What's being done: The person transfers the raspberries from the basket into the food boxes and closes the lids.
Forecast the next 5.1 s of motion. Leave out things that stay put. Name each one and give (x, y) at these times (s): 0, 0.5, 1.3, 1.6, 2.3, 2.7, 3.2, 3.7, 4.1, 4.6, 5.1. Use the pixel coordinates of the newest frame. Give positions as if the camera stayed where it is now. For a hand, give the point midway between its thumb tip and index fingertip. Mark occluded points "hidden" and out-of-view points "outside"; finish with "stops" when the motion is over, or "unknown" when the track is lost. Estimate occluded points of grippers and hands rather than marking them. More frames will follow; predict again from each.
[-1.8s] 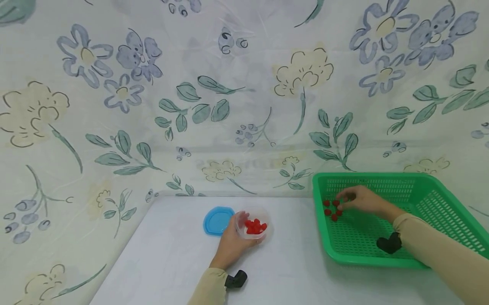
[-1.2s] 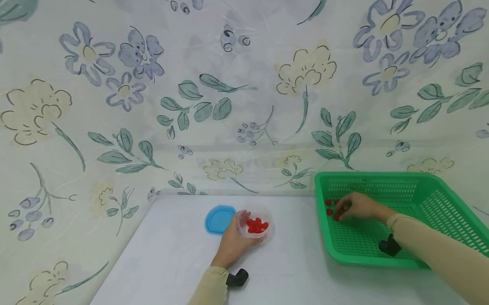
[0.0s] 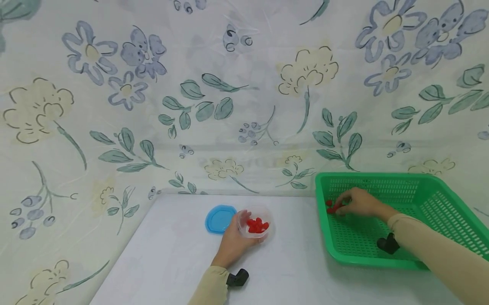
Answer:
red raspberry: (333, 210) (336, 197) (337, 190) (330, 191) (299, 200) (282, 204) (265, 210) (255, 213) (251, 214) (249, 217) (248, 223)
right hand: (321, 210) (320, 200) (320, 191) (314, 192) (285, 202) (268, 206) (253, 212) (244, 213) (239, 214) stops

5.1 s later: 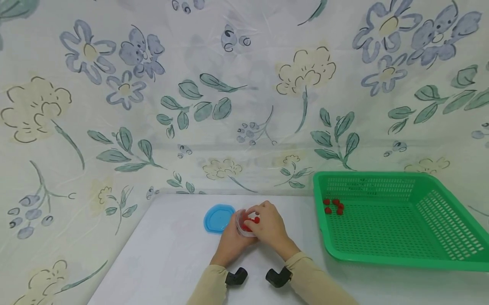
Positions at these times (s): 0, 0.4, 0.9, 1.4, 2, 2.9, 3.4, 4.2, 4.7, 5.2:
right hand: (235, 216) (238, 214) (247, 206) (266, 194) (298, 183) (323, 184) (327, 198) (327, 211) (325, 211) (323, 207)

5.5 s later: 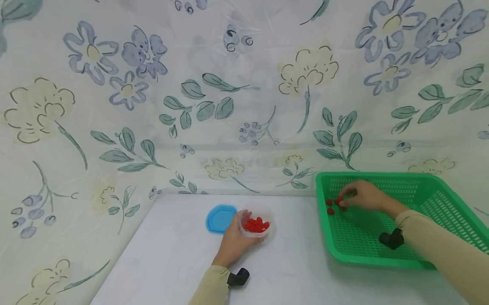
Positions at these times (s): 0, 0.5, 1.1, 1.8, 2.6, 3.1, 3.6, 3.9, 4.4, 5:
red raspberry: (338, 202) (339, 196) (323, 203) (295, 210) (267, 209) (261, 214) (265, 217) (266, 218) (265, 226) hidden
right hand: (324, 201) (322, 199) (308, 204) (280, 212) (254, 210) (249, 213) (252, 218) (253, 218) (254, 213) (260, 204)

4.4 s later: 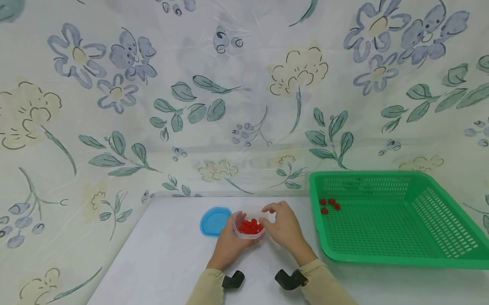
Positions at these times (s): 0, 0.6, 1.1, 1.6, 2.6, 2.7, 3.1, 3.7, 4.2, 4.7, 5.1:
right hand: (249, 215) (254, 206) (270, 196) (295, 187) (324, 175) (324, 177) (328, 186) (325, 201) (324, 206) (324, 204) (323, 199)

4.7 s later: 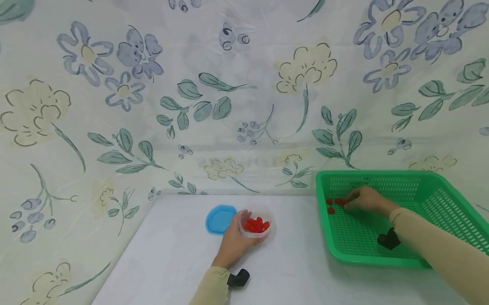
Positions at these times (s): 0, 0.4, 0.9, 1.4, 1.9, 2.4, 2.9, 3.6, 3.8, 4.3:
red raspberry: (343, 203) (343, 198) (341, 198) (331, 198) (311, 202) (286, 212) (269, 220) (260, 220) stops
right hand: (331, 204) (330, 199) (326, 198) (315, 199) (297, 203) (274, 213) (257, 221) (248, 219) stops

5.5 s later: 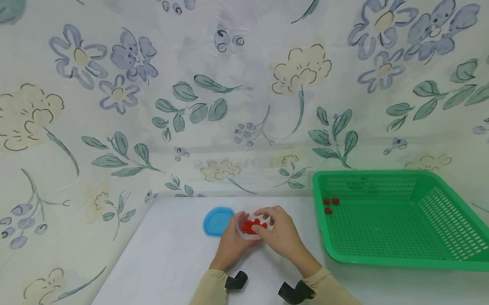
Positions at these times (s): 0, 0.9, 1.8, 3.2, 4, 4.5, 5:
right hand: (242, 220) (276, 196) (313, 176) (325, 196) (324, 202) (322, 205) (323, 200)

